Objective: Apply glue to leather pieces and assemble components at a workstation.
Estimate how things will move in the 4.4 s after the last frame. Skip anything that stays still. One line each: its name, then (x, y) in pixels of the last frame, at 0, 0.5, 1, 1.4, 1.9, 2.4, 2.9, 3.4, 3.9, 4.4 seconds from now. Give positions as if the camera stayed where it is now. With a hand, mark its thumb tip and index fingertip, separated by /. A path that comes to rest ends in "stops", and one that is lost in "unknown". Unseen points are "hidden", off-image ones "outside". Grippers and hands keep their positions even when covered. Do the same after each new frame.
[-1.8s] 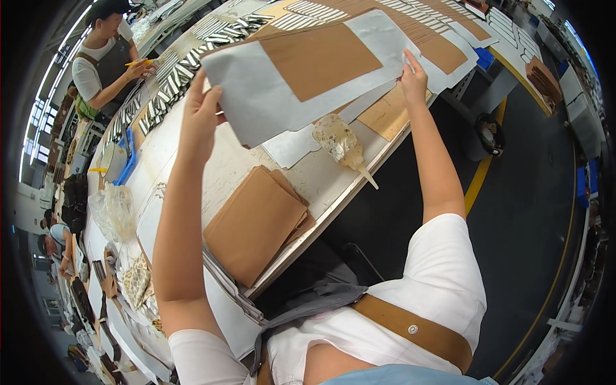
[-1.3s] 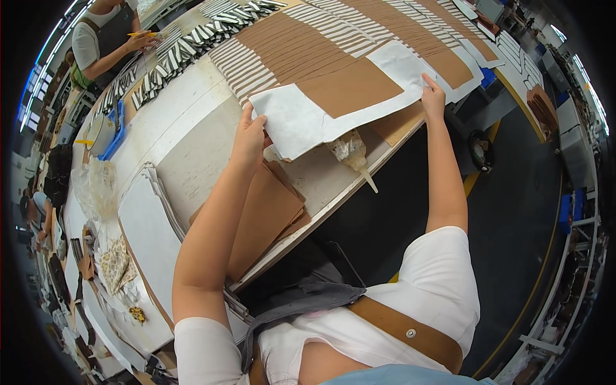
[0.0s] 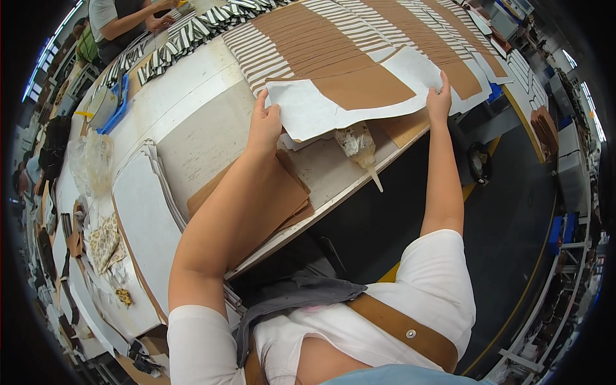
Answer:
white panel with brown leather patch: (358, 92) (348, 89) (342, 87) (338, 98) (305, 125) stops
translucent glue squeeze bottle: (357, 144) (357, 144) (357, 144) (366, 168) (343, 148) (216, 151) (211, 152) (172, 184) (163, 197) (158, 201)
left hand: (277, 105)/(270, 90) (271, 110)/(264, 98) (271, 111)/(264, 106) (277, 117)/(267, 112) (200, 217)/(210, 201) (221, 268)/(219, 247) (268, 220)/(254, 202) (239, 225)/(218, 209) stops
right hand: (432, 89)/(441, 72) (420, 86)/(432, 77) (354, 122)/(370, 103) (369, 158)/(375, 134) (398, 112)/(337, 119) (250, 114)/(243, 113) (240, 114)/(241, 113) (185, 179)/(182, 138) (175, 189)/(163, 147) (176, 195)/(157, 154)

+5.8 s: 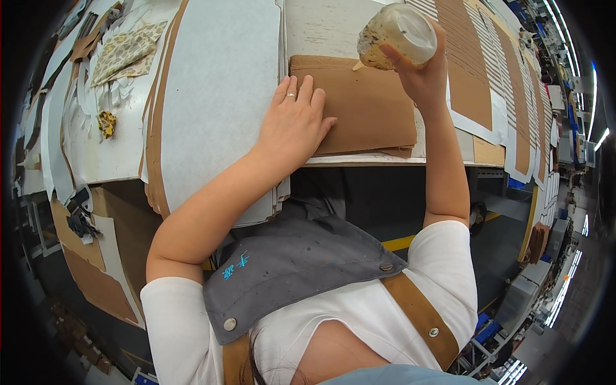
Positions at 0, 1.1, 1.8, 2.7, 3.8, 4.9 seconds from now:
translucent glue squeeze bottle: (395, 39) (469, 68) (418, 51) outside outside outside
right hand: (383, 48)/(414, 19) (461, 62)/(488, 64) (407, 54)/(439, 38) outside outside outside

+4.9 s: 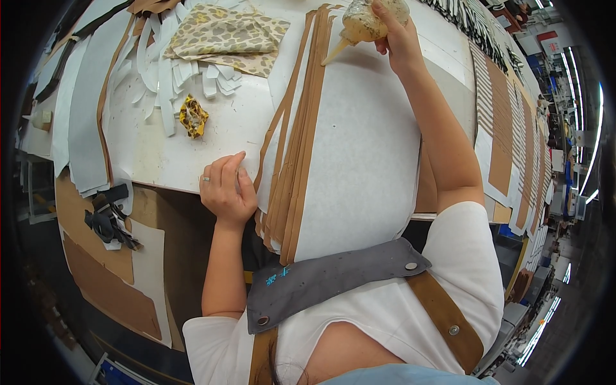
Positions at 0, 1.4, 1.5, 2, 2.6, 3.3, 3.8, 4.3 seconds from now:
translucent glue squeeze bottle: (371, 19) (361, 102) (361, 105) (383, 135) (363, 156) (352, 225) (372, 203) (417, 97)
left hand: (238, 170)/(240, 155) (239, 161)/(241, 148) (239, 161)/(240, 148) (231, 221)/(247, 217) (272, 242)/(283, 236) (275, 241)/(286, 232) (276, 242)/(287, 238) (274, 239)/(283, 236)
right hand: (379, 0)/(373, 4) (367, 88)/(365, 80) (366, 92)/(365, 83) (401, 128)/(376, 124) (377, 152)/(367, 133) (353, 239)/(375, 185) (378, 220)/(389, 168) (444, 93)/(414, 88)

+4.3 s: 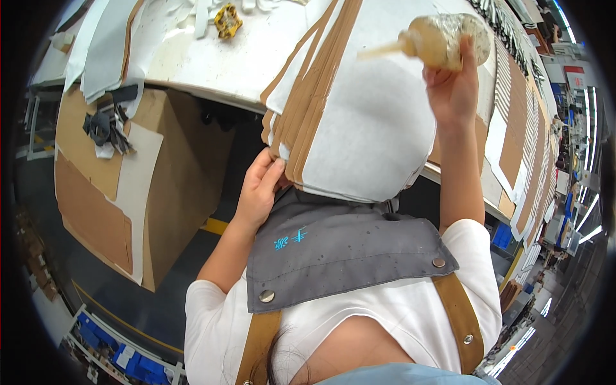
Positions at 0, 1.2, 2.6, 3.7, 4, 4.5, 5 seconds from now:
translucent glue squeeze bottle: (443, 41) outside (403, 17) (381, 116) (380, 137) (392, 126) (452, 94)
left hand: (280, 159)/(290, 159) (270, 174)/(279, 159) (272, 165)/(283, 152) (278, 158)/(291, 148) stops
right hand: (468, 41)/(441, 34) outside (409, 4)/(403, 9) (386, 116)/(394, 91) (382, 145)/(403, 103) (406, 134)/(416, 95) (490, 101)/(449, 70)

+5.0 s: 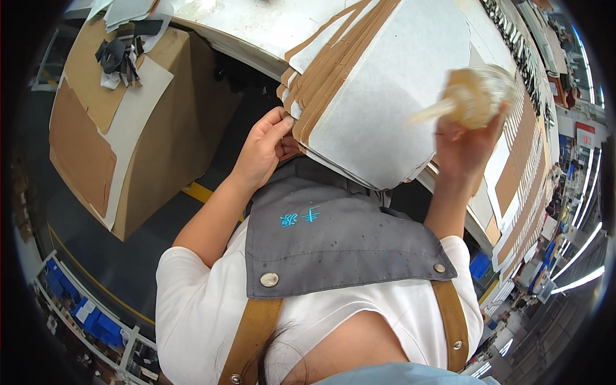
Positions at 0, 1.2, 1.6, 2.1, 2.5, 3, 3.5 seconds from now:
translucent glue squeeze bottle: (474, 97) (518, 130) (528, 154) (486, 204) (496, 211) stops
brown rectangular leather piece: (472, 151) (472, 151) (472, 151) (472, 151) (476, 149) (467, 143) (497, 143)
left hand: (287, 118)/(300, 118) (443, 172)/(455, 154) (443, 166)/(452, 149) (463, 173)/(465, 166) (466, 162)/(464, 159) (489, 172)/(480, 153) (525, 162)/(523, 151)
right hand: (507, 114)/(474, 77) (526, 131)/(522, 120) (538, 153)/(535, 147) (493, 196)/(499, 201) (496, 184)/(498, 182) (479, 179)/(479, 166) (488, 182)/(482, 171)

